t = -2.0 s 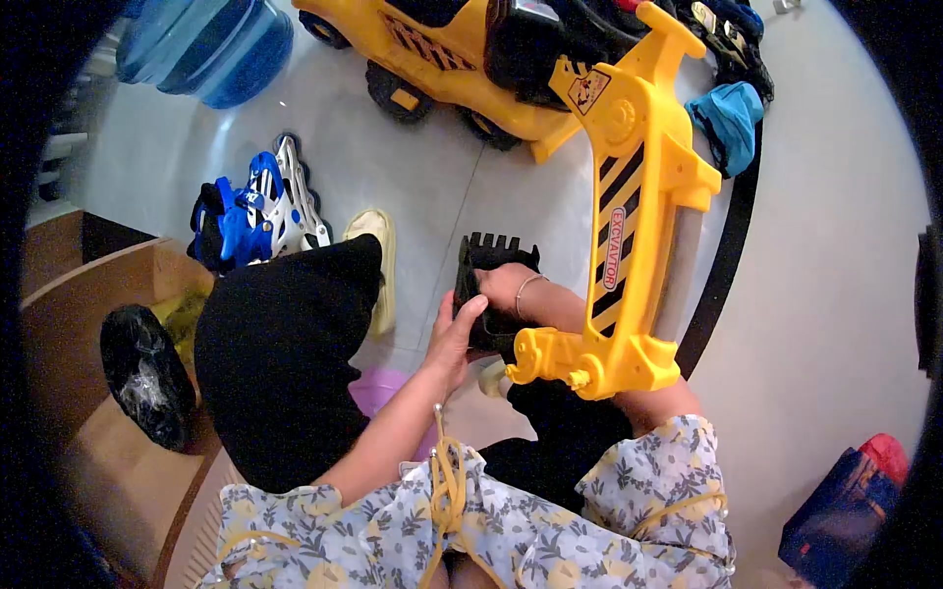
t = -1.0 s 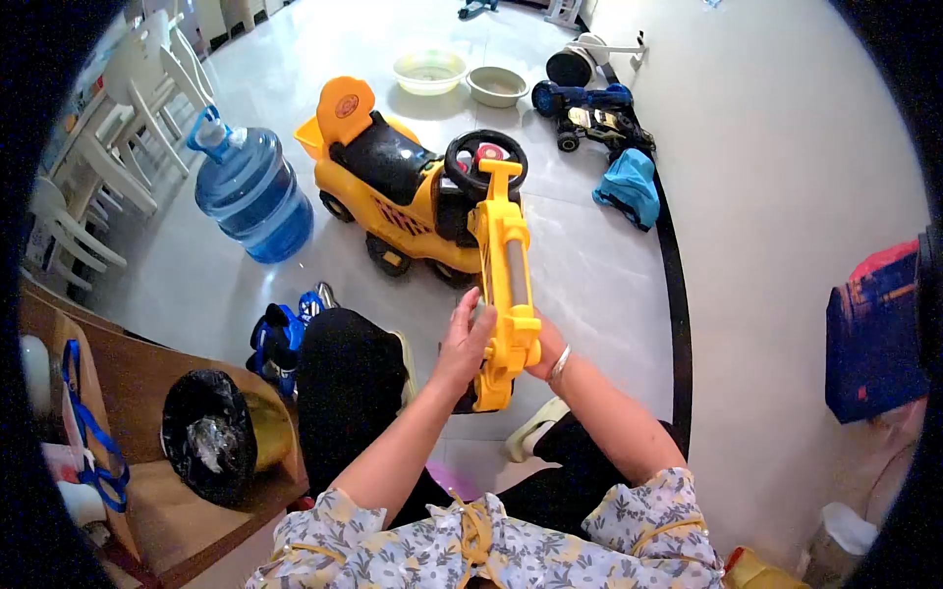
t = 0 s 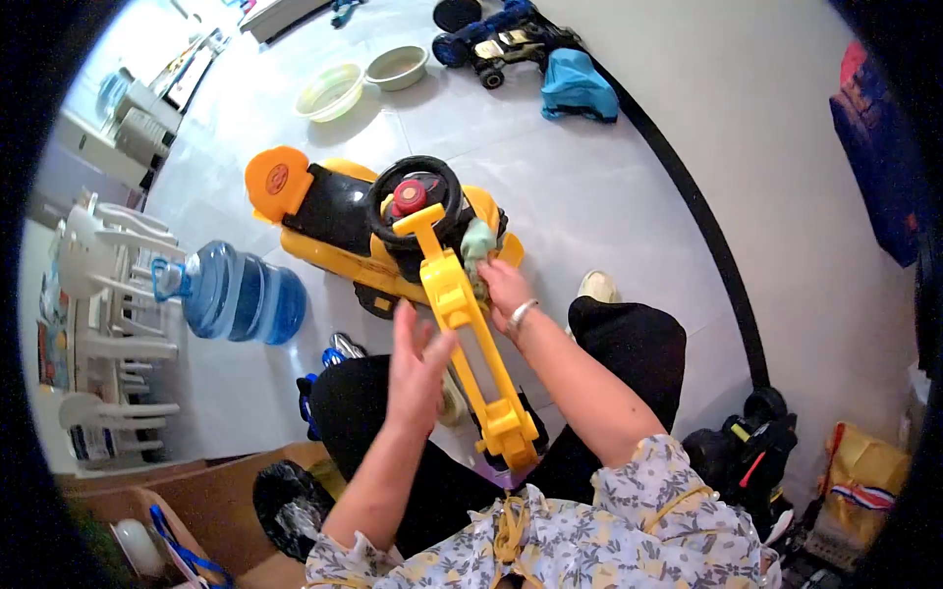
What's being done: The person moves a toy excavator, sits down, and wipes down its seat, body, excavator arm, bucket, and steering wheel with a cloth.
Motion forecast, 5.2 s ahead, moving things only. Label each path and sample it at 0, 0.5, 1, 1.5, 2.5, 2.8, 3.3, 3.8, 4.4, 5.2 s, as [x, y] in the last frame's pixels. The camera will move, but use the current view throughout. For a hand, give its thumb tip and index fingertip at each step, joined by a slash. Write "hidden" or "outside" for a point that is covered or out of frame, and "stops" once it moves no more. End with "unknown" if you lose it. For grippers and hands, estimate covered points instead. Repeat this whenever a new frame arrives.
yellow ride-on toy excavator: [405, 236] [421, 213] [412, 209] [405, 210] [417, 205] [412, 201] [411, 204] stops
light green cloth: [476, 247] [465, 240] [419, 197] [458, 187] [502, 230] [451, 177] [489, 213] [497, 178] [495, 241] [477, 287]
left hand: [454, 336]/[410, 306] [438, 230]/[407, 204] [434, 251]/[410, 238] [431, 247]/[402, 228] [431, 247]/[405, 228] [428, 249]/[404, 227] [433, 247]/[405, 226] [430, 249]/[405, 228] [434, 242]/[409, 225] [432, 242]/[406, 225]
right hand: [481, 262]/[472, 265] [474, 262]/[468, 246] [445, 210]/[447, 199] [464, 207]/[464, 201] [501, 234]/[507, 235] [468, 184]/[465, 182] [485, 238]/[487, 230] [499, 194]/[507, 172] [485, 268]/[486, 258] [462, 308]/[465, 298]

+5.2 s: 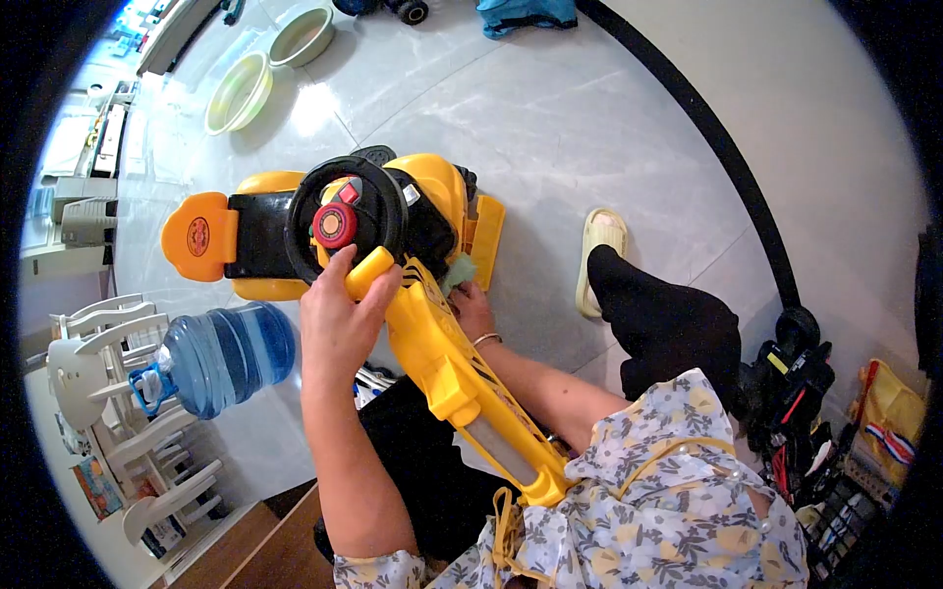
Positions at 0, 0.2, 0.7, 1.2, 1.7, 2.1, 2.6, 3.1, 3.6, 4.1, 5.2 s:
yellow ride-on toy excavator: [358, 230] [355, 227] [356, 218] [367, 209] [370, 208] [373, 206] [372, 204] [350, 231] [345, 230] [344, 233] [339, 250]
light green cloth: [460, 274] [458, 272] [481, 188] [476, 268] [487, 211] [478, 259] [488, 253] [479, 225] [469, 192] [475, 200] [502, 226]
left hand: [391, 272]/[352, 253] [388, 277]/[350, 256] [382, 285]/[349, 266] [385, 277]/[354, 256] [379, 280]/[353, 259] [379, 279]/[354, 258] [379, 271]/[354, 252] [379, 288]/[349, 269] [380, 297]/[350, 278] [386, 289]/[351, 271] [395, 282]/[356, 260]
right hand: [450, 303]/[450, 290] [461, 295]/[457, 281] [484, 196]/[489, 187] [474, 275]/[475, 264] [485, 230]/[489, 220] [482, 251]/[486, 246] [474, 272]/[481, 265] [465, 241]/[473, 237] [472, 208]/[475, 199] [472, 233]/[473, 215] [511, 223]/[498, 219]

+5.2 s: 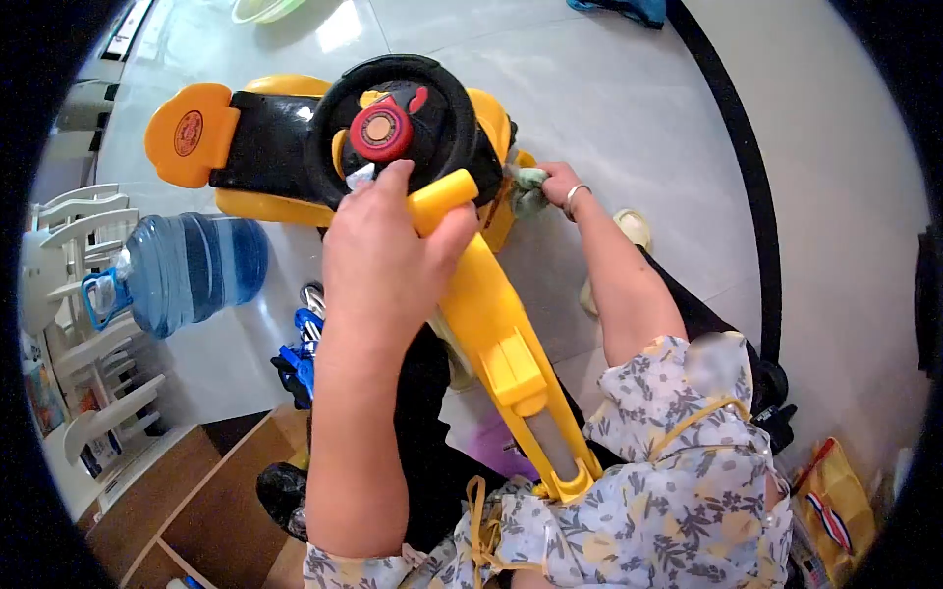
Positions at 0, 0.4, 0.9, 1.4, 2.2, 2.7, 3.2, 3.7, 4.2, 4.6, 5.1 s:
yellow ride-on toy excavator: [390, 155] [397, 151] [399, 149] [397, 151] [392, 152] [390, 148] [393, 150] [381, 180] [353, 233] [360, 163] [378, 120]
light green cloth: [526, 188] [505, 192] [515, 197] [525, 202] [525, 164] [531, 173] [529, 181] [559, 161] [317, 205] [348, 182] [397, 164]
left hand: [454, 211]/[403, 173] [457, 212]/[407, 175] [457, 221]/[410, 183] [459, 217]/[410, 182] [457, 219]/[409, 181] [453, 225]/[406, 184] [451, 219]/[407, 183] [443, 215]/[374, 151] [285, 209]/[267, 197] [341, 173]/[328, 167] [429, 158]/[410, 154]
right hand: [537, 188]/[524, 180] [507, 221]/[503, 212] [499, 221]/[496, 210] [529, 198]/[525, 198] [514, 190]/[511, 179] [494, 205]/[502, 187] [510, 205]/[504, 187] [584, 176]/[563, 141] [430, 226]/[407, 131] [486, 220]/[469, 140] [513, 113]/[486, 66]

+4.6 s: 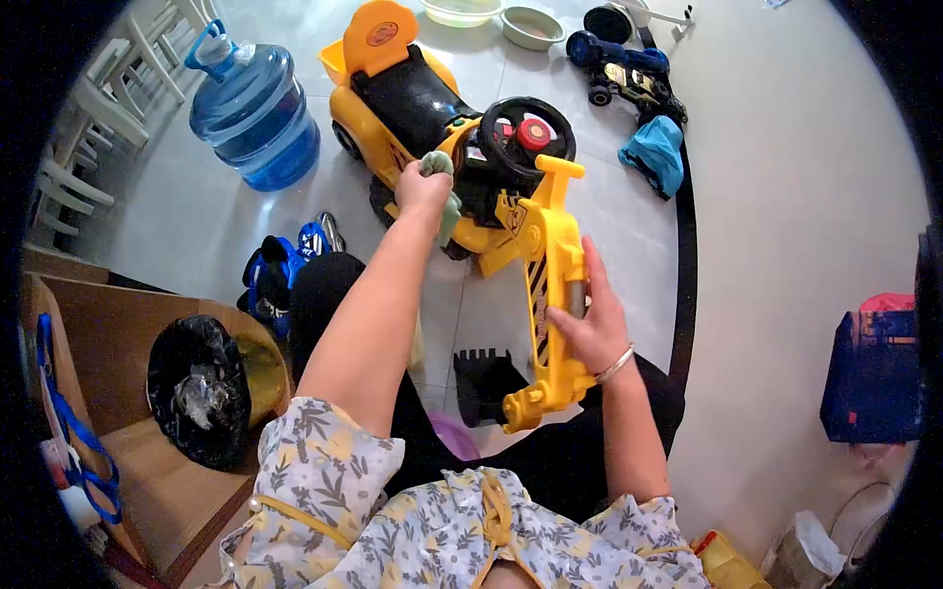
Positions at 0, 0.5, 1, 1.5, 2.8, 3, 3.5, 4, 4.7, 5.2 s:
yellow ride-on toy excavator: [486, 184] [505, 167] [498, 159] [513, 186] [528, 216] [525, 208] [526, 207] stops
light green cloth: [442, 191] [473, 215] [468, 200] [475, 211] [441, 240] [449, 213] [453, 223] [452, 223] [440, 198] [462, 218]
left hand: [446, 180]/[436, 166] [501, 231]/[487, 215] [485, 223]/[486, 212] [490, 235]/[485, 220] [442, 244]/[439, 230] [457, 220]/[452, 205] [459, 228]/[453, 225] [454, 224]/[446, 220] [435, 203]/[430, 189] [467, 226]/[467, 222]
right hand: [555, 313]/[592, 240] [614, 245]/[626, 195] [640, 214]/[639, 169] [669, 249]/[671, 211] [678, 254]/[680, 213] [625, 207]/[618, 159] [530, 202]/[533, 165] stops

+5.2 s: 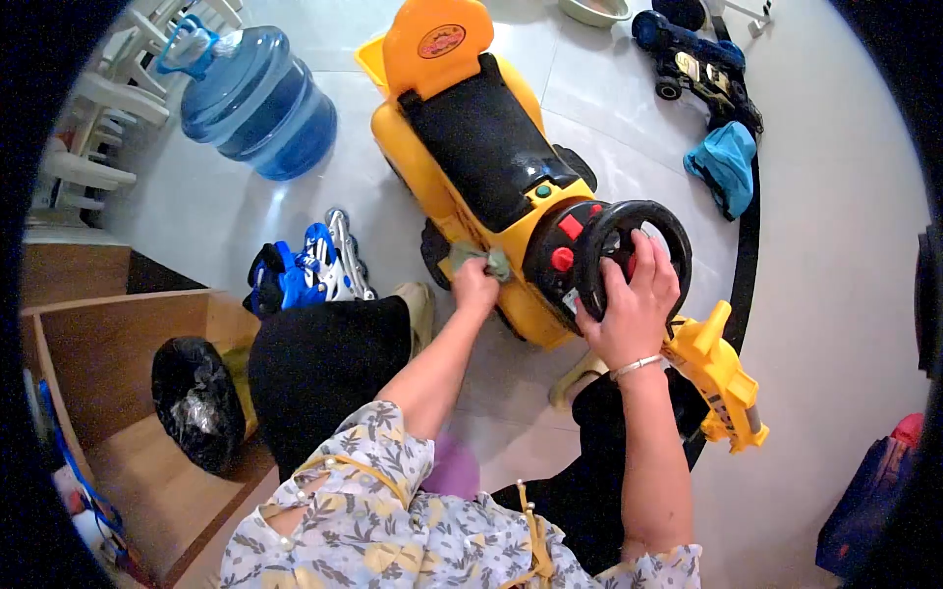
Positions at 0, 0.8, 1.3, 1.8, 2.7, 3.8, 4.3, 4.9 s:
yellow ride-on toy excavator: [563, 253] [571, 253] [567, 264] [563, 280] [581, 299] [604, 310] [618, 313] [614, 313]
light green cloth: [483, 261] [516, 142] [554, 198] [545, 299] [604, 343] [729, 363] [762, 407] [772, 386]
left hand: [489, 274]/[489, 266] [503, 158]/[511, 149] [563, 233]/[579, 222] [545, 337]/[556, 322] [589, 311]/[565, 248] [587, 307]/[604, 236] [604, 310]/[628, 265] [607, 314]/[625, 277]
right hand: [589, 309]/[605, 269] [603, 313]/[612, 270] [595, 317]/[612, 266] [580, 338]/[606, 299] [608, 340]/[616, 325] [708, 380]/[723, 357] [760, 417]/[782, 409] [749, 399]/[762, 382]

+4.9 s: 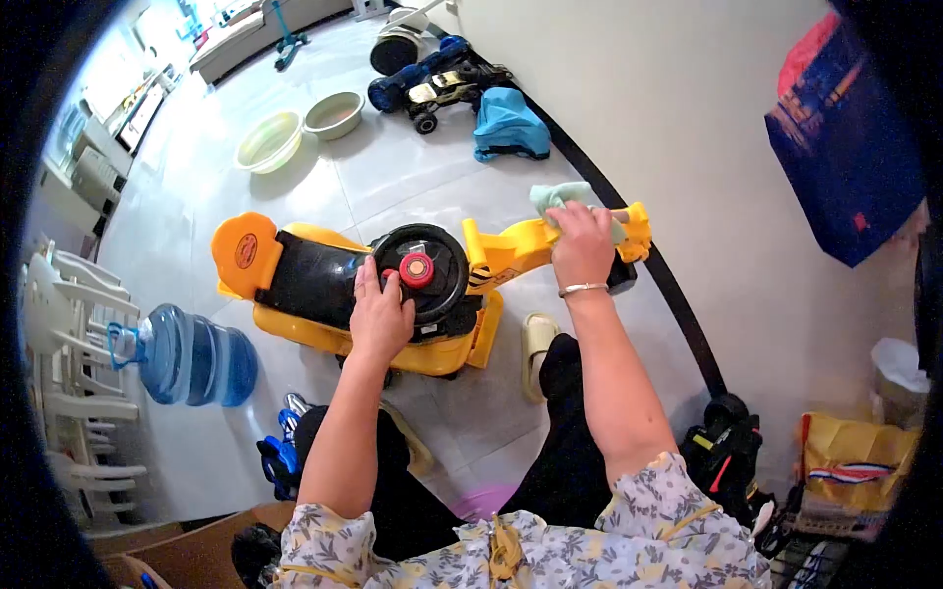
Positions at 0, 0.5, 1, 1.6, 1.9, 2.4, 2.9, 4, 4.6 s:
yellow ride-on toy excavator: [413, 294] [407, 298] [392, 300] stops
light green cloth: [567, 203] [517, 233] [427, 256] [427, 273] [398, 287] [406, 282] [419, 282] [401, 284] [409, 286]
left hand: [406, 299]/[393, 271] [415, 307]/[387, 271] [419, 320]/[384, 273] [399, 302]/[391, 275] [329, 279]/[333, 272] [397, 325]/[406, 308] [403, 332]/[391, 318] [369, 296]/[351, 270] [395, 304]/[380, 266]
right hand: [565, 232]/[553, 211] [492, 248]/[483, 225] [420, 313]/[400, 294] [432, 313]/[428, 290] [426, 310]/[430, 281] [435, 320]/[423, 304] [427, 329]/[419, 301] [407, 328]/[385, 298] [424, 320]/[408, 297]

